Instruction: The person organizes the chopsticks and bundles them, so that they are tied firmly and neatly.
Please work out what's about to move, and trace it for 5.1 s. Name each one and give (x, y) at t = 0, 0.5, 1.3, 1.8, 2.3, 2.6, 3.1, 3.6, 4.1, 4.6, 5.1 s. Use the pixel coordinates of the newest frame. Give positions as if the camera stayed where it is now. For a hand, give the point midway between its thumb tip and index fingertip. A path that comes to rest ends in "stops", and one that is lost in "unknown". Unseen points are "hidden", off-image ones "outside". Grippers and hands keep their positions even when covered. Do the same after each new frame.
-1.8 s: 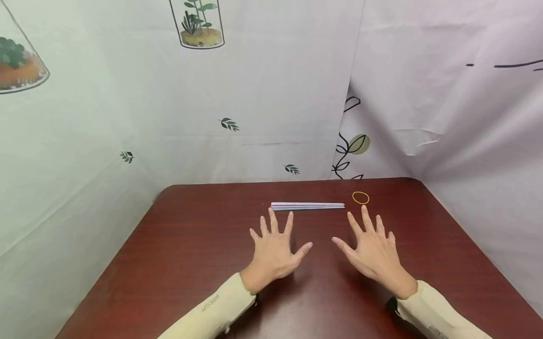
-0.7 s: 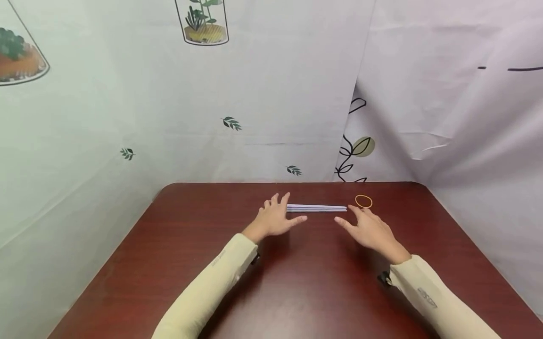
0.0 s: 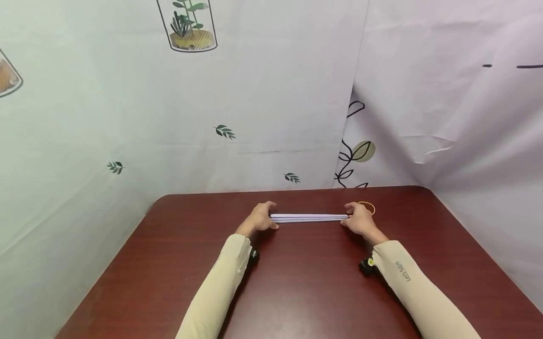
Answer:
bunch of pastel chopsticks: (309, 218) (309, 218) (308, 220) (310, 220) (310, 222) (311, 220) (312, 222) (316, 224) (318, 218) (319, 216) (322, 210)
left hand: (273, 219) (273, 219) (273, 223) (273, 225) (273, 226) (272, 227) (272, 229) (277, 230) (279, 224) (279, 220) (281, 214)
right hand: (342, 217) (343, 218) (342, 221) (342, 222) (340, 225) (341, 223) (343, 225) (353, 225) (359, 218) (361, 215) (356, 208)

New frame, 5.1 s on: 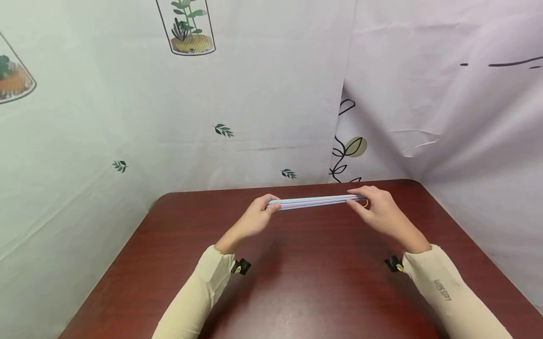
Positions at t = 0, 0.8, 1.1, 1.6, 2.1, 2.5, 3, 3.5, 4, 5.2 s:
left hand: (278, 206) (282, 206) (281, 206) (291, 193) (304, 205) (303, 205) (304, 201) (298, 199) (297, 199) (293, 197)
right hand: (347, 199) (334, 197) (336, 201) (336, 198) (336, 199) (336, 199) (337, 197) (335, 194) (341, 189) (334, 189)

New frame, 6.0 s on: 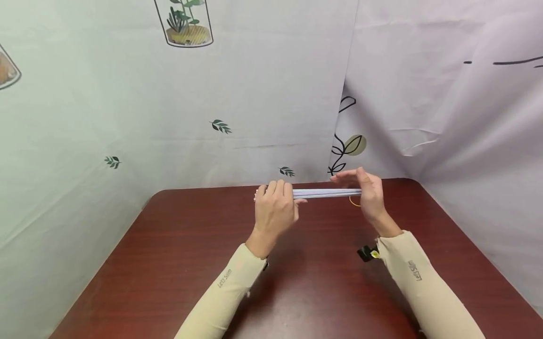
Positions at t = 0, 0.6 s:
bunch of pastel chopsticks: (309, 193) (302, 183)
left hand: (293, 196) (282, 186)
right hand: (347, 174) (360, 165)

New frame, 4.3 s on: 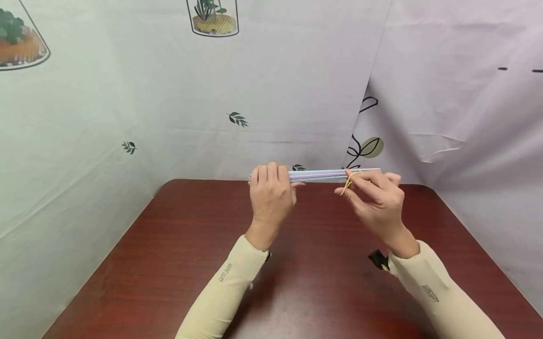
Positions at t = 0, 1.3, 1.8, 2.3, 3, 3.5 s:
yellow rubber band: (349, 182) (352, 180) (360, 174) (359, 175) (359, 183) (359, 182)
right hand: (339, 183) (347, 173) (358, 164) (350, 168) (346, 184) (348, 182)

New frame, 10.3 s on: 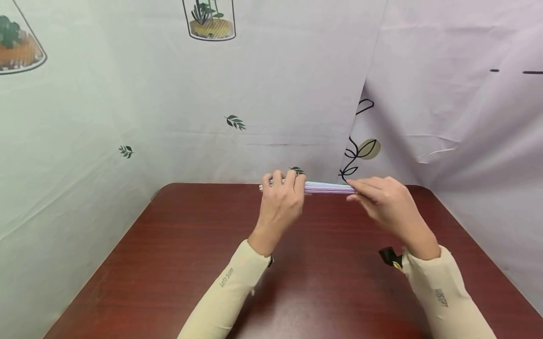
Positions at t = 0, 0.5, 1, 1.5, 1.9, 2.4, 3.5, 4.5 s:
bunch of pastel chopsticks: (325, 188) (323, 187) (326, 188) (330, 190) (339, 197) (341, 195) (335, 193) (340, 193)
yellow rubber band: hidden (355, 188) (352, 190) (348, 189) hidden hidden (339, 192) (342, 193)
left hand: (295, 180) (293, 180) (294, 182) (298, 183) (307, 188) (307, 187) (304, 186) (310, 188)
right hand: (347, 191) (348, 191) (350, 189) (342, 192) (334, 197) (334, 193) (378, 165) (345, 190)

